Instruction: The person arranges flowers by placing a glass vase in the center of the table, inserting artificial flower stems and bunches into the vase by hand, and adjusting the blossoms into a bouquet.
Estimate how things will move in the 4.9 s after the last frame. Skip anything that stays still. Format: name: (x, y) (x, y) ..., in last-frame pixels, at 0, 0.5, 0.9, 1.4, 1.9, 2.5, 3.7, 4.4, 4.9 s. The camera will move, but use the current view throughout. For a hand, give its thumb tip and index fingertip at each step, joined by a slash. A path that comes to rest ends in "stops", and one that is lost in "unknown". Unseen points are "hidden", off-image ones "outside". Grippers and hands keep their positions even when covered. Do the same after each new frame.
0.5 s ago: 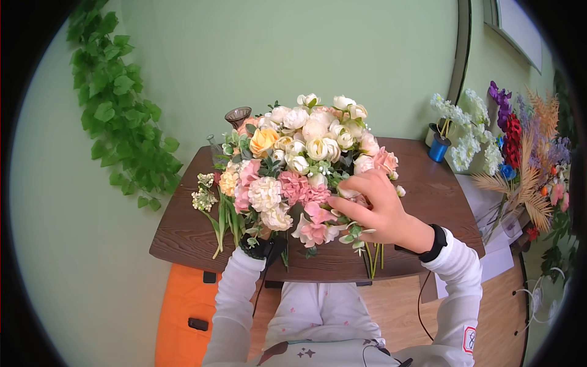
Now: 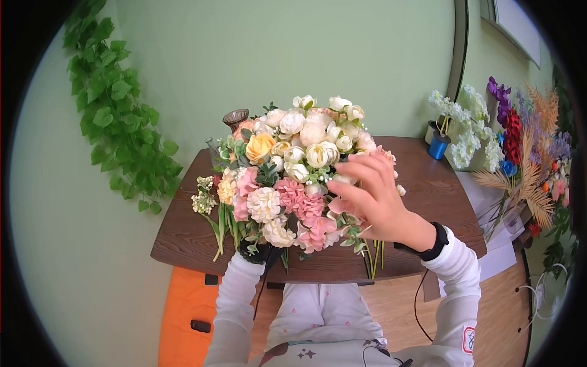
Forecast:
pink rose and hydrangea bunch: (301, 206) (308, 204) (303, 207) (294, 209) (286, 204) (288, 206) (290, 200) (297, 202) (326, 208)
left hand: (280, 205)/(275, 188) (292, 224)/(288, 207) (297, 223)/(294, 205) (296, 217)/(296, 199) (288, 216)/(292, 199) (280, 214)/(288, 199) (280, 213)/(295, 199) (273, 204)/(291, 192) (277, 209)/(296, 199)
right hand: (341, 216)/(333, 186) (373, 145)/(368, 123) (356, 164)/(357, 145) (347, 205)/(355, 123) (342, 227)/(334, 140) (351, 212)/(347, 153) (311, 194)/(293, 183) (325, 199)/(319, 190) (361, 172)/(350, 144)

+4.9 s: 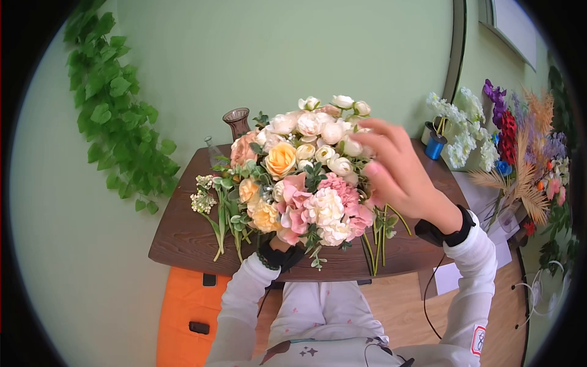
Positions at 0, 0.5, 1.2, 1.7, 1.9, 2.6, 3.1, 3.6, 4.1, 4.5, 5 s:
pink rose and hydrangea bunch: (328, 206) (337, 203) (354, 195) (340, 194) stops
pale pink peony stem with two blooms: hidden (388, 181) (398, 181) (498, 108) (501, 92) (466, 71) (464, 73) (467, 87) (386, 79) (375, 85) (367, 86)
left hand: (278, 207)/(298, 198) (280, 213)/(300, 200) (302, 243)/(307, 224) (230, 224)/(228, 222) (218, 194)/(213, 193) (308, 184)/(315, 162) (303, 191)/(310, 171) (295, 200)/(304, 181) (295, 199)/(304, 180) (296, 195)/(305, 174) (292, 179)/(306, 168)
right hand: (369, 168)/(359, 141) (389, 179)/(391, 180) (394, 185)/(398, 187) (494, 105)/(487, 107) (506, 91)/(493, 89) (462, 74)/(445, 69) (451, 81)/(439, 71) (444, 96)/(431, 83) (358, 104)/(360, 90) (337, 114)/(346, 104) (335, 115)/(335, 97)

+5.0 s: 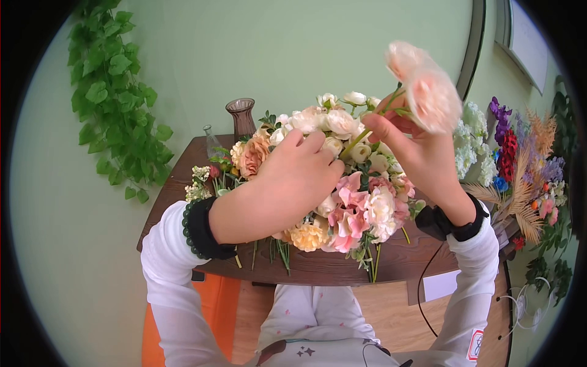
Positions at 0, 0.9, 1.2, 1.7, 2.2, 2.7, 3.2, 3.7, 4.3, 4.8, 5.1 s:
pale pink peony stem with two blooms: (408, 96) (374, 136) (378, 124) (360, 151) (353, 149) (345, 156) (348, 164) (345, 162) (343, 161) (345, 156) (348, 159)
left hand: (309, 182)/(326, 172) (308, 178)/(330, 166) (310, 179)/(332, 167) (313, 175)/(339, 165) (315, 175)/(339, 161) (326, 177)/(334, 160) (324, 180)/(334, 162) (320, 176)/(335, 160) (319, 152)/(309, 149) (320, 147)/(308, 145) (329, 151)/(325, 143)
right hand: (371, 121)/(371, 101) (350, 149)/(353, 138) (351, 148)/(353, 143) (363, 172)/(356, 151) (375, 171)/(358, 151) (367, 165)/(349, 152) (367, 179)/(348, 160) (383, 180)/(362, 172) (364, 161)/(362, 158) (368, 154)/(369, 153) (380, 156)/(375, 155)

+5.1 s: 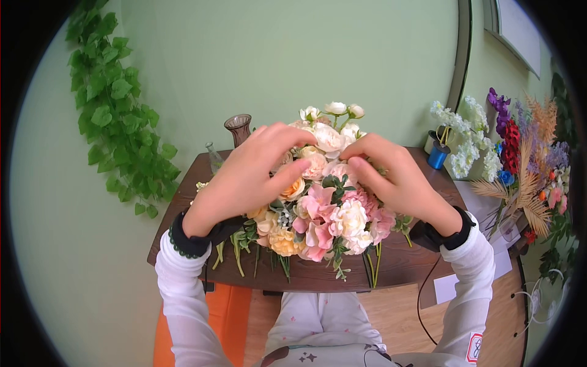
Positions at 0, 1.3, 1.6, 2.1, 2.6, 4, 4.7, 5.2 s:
pink rose and hydrangea bunch: (341, 218) (340, 211) (336, 211) (304, 212) stops
pale pink peony stem with two blooms: (325, 169) (327, 170) (323, 168) (286, 162) (284, 164) (299, 164) stops
pale pink peony stem with thin green branches: hidden (377, 216) (380, 216) (389, 207) (460, 154) (405, 242) (405, 146) (405, 128)
left hand: (303, 162)/(302, 155) (311, 246)/(310, 223) (312, 239)/(311, 216) (299, 217)/(297, 195) (305, 217)/(304, 195) (310, 221)/(312, 203) (314, 218)/(315, 200) (311, 223)/(311, 206)
right hand: (356, 163)/(352, 162) (369, 211)/(375, 214) (373, 215)/(378, 219) (386, 195)/(384, 202) (456, 153)/(449, 151) (372, 201)/(362, 193) (351, 158)/(350, 150) (348, 144)/(348, 143)

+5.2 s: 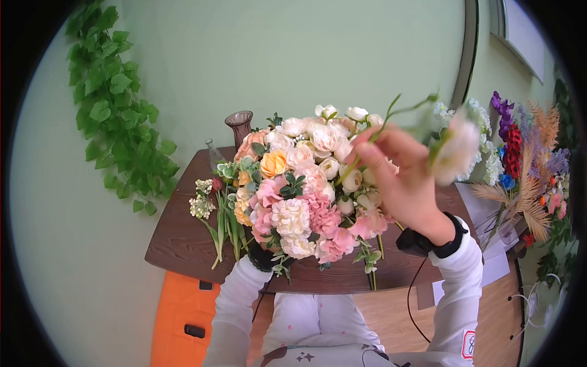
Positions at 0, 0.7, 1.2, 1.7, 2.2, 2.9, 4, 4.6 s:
pale pink peony stem with thin green branches: (417, 133) (427, 133) (385, 216) (380, 218) (352, 233) (339, 233) (328, 199) hidden
right hand: (358, 147)/(358, 146) (381, 136)/(375, 134) (356, 181)/(357, 177) (356, 184)/(354, 180) (350, 198)/(350, 188) (341, 242)/(332, 220) (346, 203)/(345, 198) (401, 171)/(396, 172)

